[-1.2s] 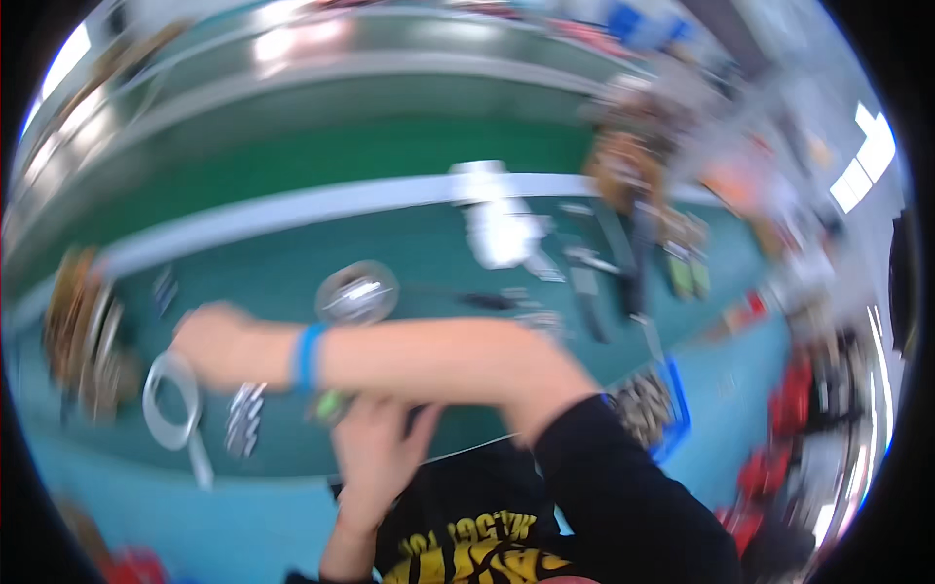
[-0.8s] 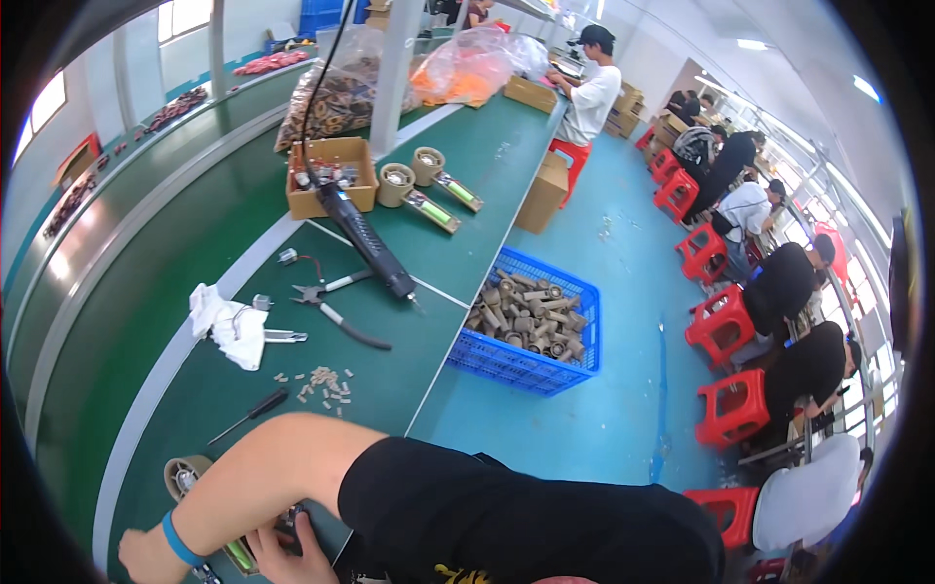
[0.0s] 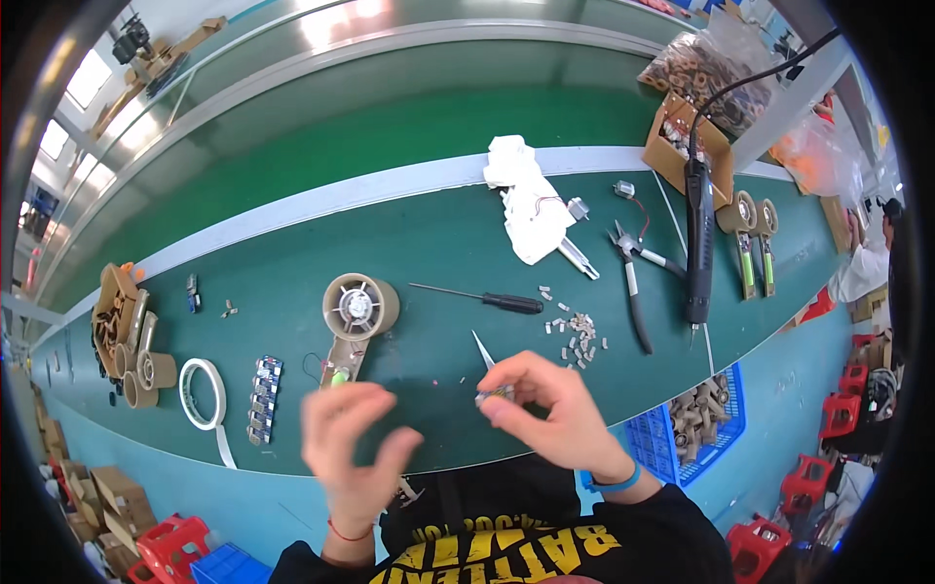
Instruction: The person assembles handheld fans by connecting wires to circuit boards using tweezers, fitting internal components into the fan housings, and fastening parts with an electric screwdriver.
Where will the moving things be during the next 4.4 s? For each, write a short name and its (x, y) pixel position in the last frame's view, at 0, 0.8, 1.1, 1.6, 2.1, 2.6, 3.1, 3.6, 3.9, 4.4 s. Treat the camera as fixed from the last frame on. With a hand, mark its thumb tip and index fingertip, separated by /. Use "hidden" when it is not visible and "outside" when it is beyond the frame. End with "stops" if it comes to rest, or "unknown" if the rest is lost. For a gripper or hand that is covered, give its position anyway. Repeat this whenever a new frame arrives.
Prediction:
small blue circuit board: (494, 396) (296, 247) (208, 280) (187, 271) stops
strip of blue circuit boards: (264, 400) (264, 400) (264, 400) (264, 400) (264, 400) (264, 400) (264, 400) (338, 445) (406, 453) (416, 460)
left hand: (413, 425)/(382, 391) (387, 363)/(348, 338) (395, 362)/(358, 335) (386, 369)/(351, 346) (380, 367)/(347, 340) (370, 381)/(326, 341) (282, 391)/(248, 376) (372, 450)/(337, 419) (435, 465)/(412, 427) (460, 464)/(432, 433)
right hand: (488, 412)/(483, 389) (315, 250)/(312, 245) (217, 271)/(211, 260) (404, 569)/(372, 551) outside/(455, 566) (569, 482)/(592, 476) unknown

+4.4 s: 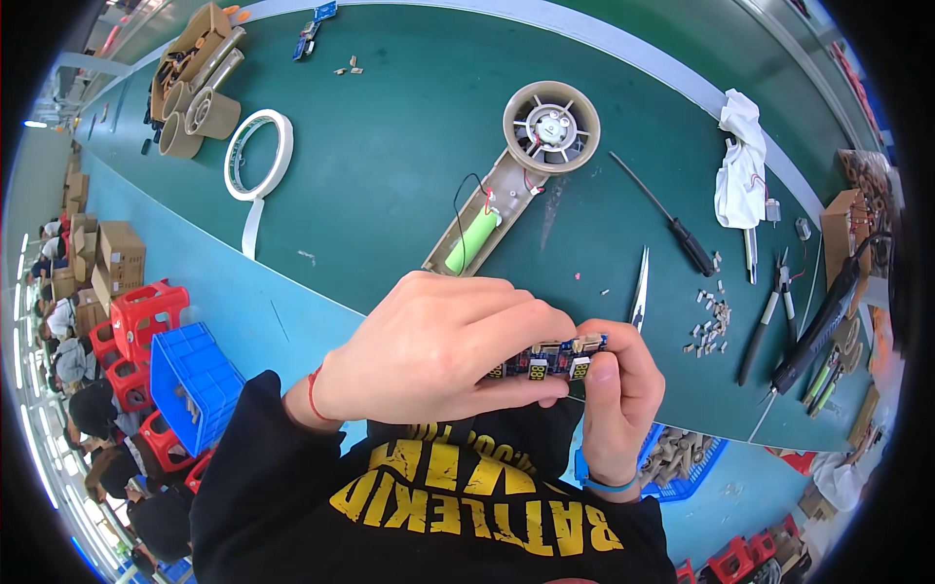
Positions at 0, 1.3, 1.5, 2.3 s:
tan fan housing with green battery: (514, 175) (539, 188) (559, 172) (522, 172)
strip of blue circuit boards: (523, 361) (332, 167) stops
small blue circuit board with display: hidden (572, 320) (550, 322) (462, 255)
left hand: (556, 387)/(561, 338) (510, 292)/(519, 219) (521, 348)/(540, 272) (471, 289)/(474, 223)
right hand: (595, 360)/(569, 332) (593, 318)/(567, 275) (556, 321)/(569, 261) (575, 225)/(576, 158)

